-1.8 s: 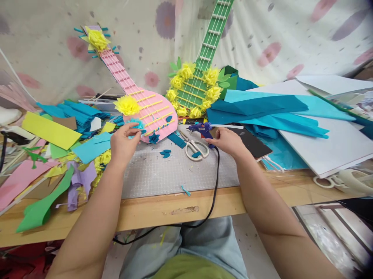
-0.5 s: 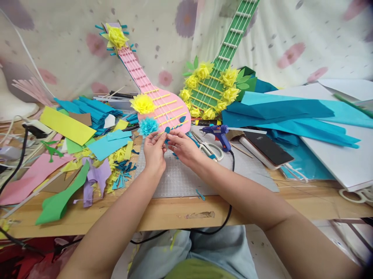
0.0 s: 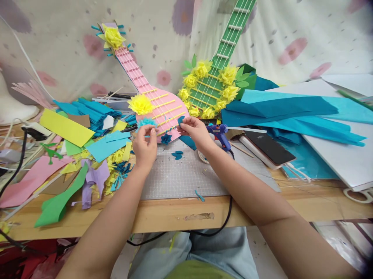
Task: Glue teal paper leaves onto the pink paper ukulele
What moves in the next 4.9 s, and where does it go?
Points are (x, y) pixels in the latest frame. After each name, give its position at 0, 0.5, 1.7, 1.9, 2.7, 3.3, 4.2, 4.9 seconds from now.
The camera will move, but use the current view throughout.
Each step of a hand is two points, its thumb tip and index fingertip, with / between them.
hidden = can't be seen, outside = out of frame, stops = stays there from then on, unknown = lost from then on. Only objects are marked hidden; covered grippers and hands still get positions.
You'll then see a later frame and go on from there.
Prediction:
left hand: (155, 129)/(156, 127) (179, 145)/(181, 134) (172, 148)/(175, 143) (171, 147)/(173, 144) (171, 149)/(173, 146) (169, 147)/(172, 147) (159, 146)/(161, 127) (159, 146)/(160, 128)
right hand: (179, 125)/(182, 124) (185, 130)/(181, 130) (172, 134)/(169, 134) (170, 134)/(168, 135) (168, 137)/(166, 138) (168, 137)/(166, 138) (174, 138)/(167, 132) (174, 139)/(171, 131)

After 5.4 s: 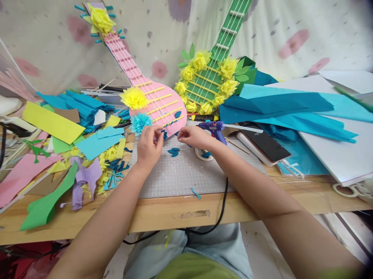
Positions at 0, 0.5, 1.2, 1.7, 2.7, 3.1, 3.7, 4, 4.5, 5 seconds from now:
purple hot glue gun: (214, 129) (214, 129) (214, 128) (210, 137) (203, 140) (203, 140) (216, 126) stops
small teal paper leaf: hidden (175, 150) (175, 146) (173, 144) (173, 144) (174, 145) (159, 130) (151, 127) (155, 133) hidden
left hand: (162, 134)/(161, 130) (175, 156)/(174, 147) (177, 149)/(170, 138) (176, 147)/(166, 137) (175, 146)/(164, 136) (176, 147)/(165, 135) (160, 132)/(146, 118) (151, 130)/(134, 110) (154, 135)/(139, 109) (156, 135)/(142, 109)
right hand: (181, 140)/(179, 140) (204, 147)/(206, 149) (209, 134)/(213, 133) (201, 144)/(203, 145) (195, 148)/(193, 141) (196, 147)/(194, 142) (209, 130)/(212, 132) (209, 134)/(215, 131) (185, 138)/(189, 134) (160, 134)/(155, 131)

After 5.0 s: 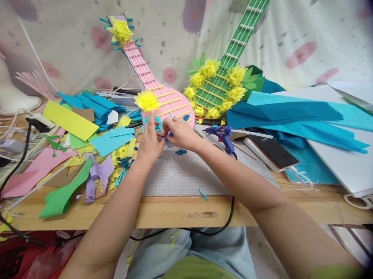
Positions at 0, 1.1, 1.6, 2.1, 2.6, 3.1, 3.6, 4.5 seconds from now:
small teal paper leaf: hidden (174, 124) (173, 123) (172, 123) (166, 123) (164, 130) (164, 131) hidden
left hand: (167, 135)/(155, 110) (165, 137)/(165, 121) (171, 145)/(171, 127) (171, 143)/(171, 127) (176, 150)/(178, 138) (177, 151)/(178, 140) stops
right hand: (170, 135)/(166, 132) (178, 122)/(173, 117) (175, 121)/(174, 117) (175, 121)/(173, 116) (169, 122)/(165, 119) (170, 131)/(165, 131) (170, 131)/(166, 131) (175, 135)/(165, 134)

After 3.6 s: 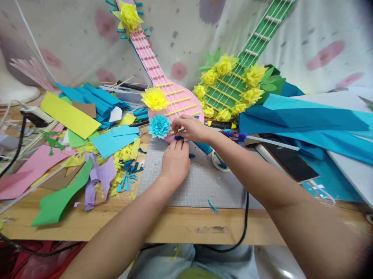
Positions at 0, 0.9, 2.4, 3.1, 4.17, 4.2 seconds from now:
left hand: (185, 154)/(186, 143) (184, 154)/(186, 145) (173, 150)/(172, 133) (189, 155)/(191, 142) (189, 152)/(187, 141) (189, 152)/(187, 141)
right hand: (178, 133)/(173, 133) (184, 137)/(173, 136) (211, 141)/(202, 137) (198, 153)/(194, 148) (195, 154)/(195, 144) (195, 155)/(195, 144)

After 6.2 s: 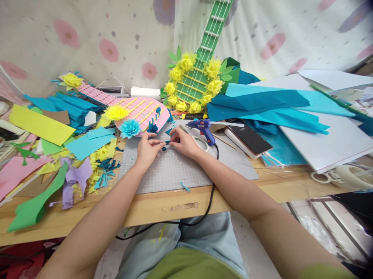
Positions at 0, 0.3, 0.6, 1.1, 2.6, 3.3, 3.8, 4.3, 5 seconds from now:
purple hot glue gun: (202, 128) (202, 128) (202, 128) (202, 128) (190, 136) (191, 136) (206, 125) (202, 125) (202, 127)
small teal paper leaf: (167, 143) (167, 142) (156, 135) (157, 135) (164, 140) (165, 140) (147, 127) (148, 128) (154, 130)
left hand: (167, 143)/(156, 136) (165, 142)/(156, 136) (156, 135)/(145, 131) (156, 135)/(143, 132) (164, 140)/(152, 136) (165, 141)/(154, 137) (147, 129)/(134, 126) (148, 130)/(136, 127) (156, 132)/(150, 130)
right hand: (170, 144)/(169, 137) (172, 144)/(170, 137) (171, 145)/(170, 143) (190, 140)/(188, 141) (185, 145)/(183, 139) (185, 144)/(182, 139) (198, 130)/(201, 127) (196, 130)/(202, 129) (156, 135)/(159, 130)

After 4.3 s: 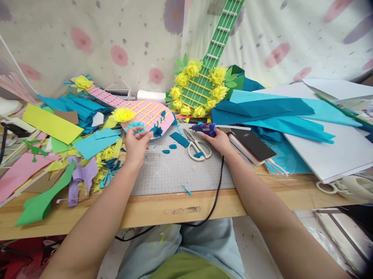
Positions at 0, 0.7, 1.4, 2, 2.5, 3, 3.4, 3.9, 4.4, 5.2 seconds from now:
small teal paper leaf: (153, 130) (160, 133) (167, 127) (167, 135) (163, 135) (160, 136) hidden hidden hidden hidden
left hand: (154, 132)/(142, 129) (161, 135)/(155, 132) (152, 132)/(146, 126) (161, 137)/(156, 119) (157, 134)/(149, 118) (156, 134)/(148, 118) (156, 134)/(148, 118) (158, 137)/(151, 119) (158, 136)/(153, 119) (171, 145)/(175, 137)
right hand: (200, 134)/(206, 133) (161, 137)/(164, 133) (165, 129)/(168, 129) (168, 137)/(171, 131) (164, 136)/(166, 133) (161, 136)/(163, 135) (161, 134)/(165, 129) (163, 133)/(166, 127) (165, 132)/(168, 127) (190, 141)/(188, 141)

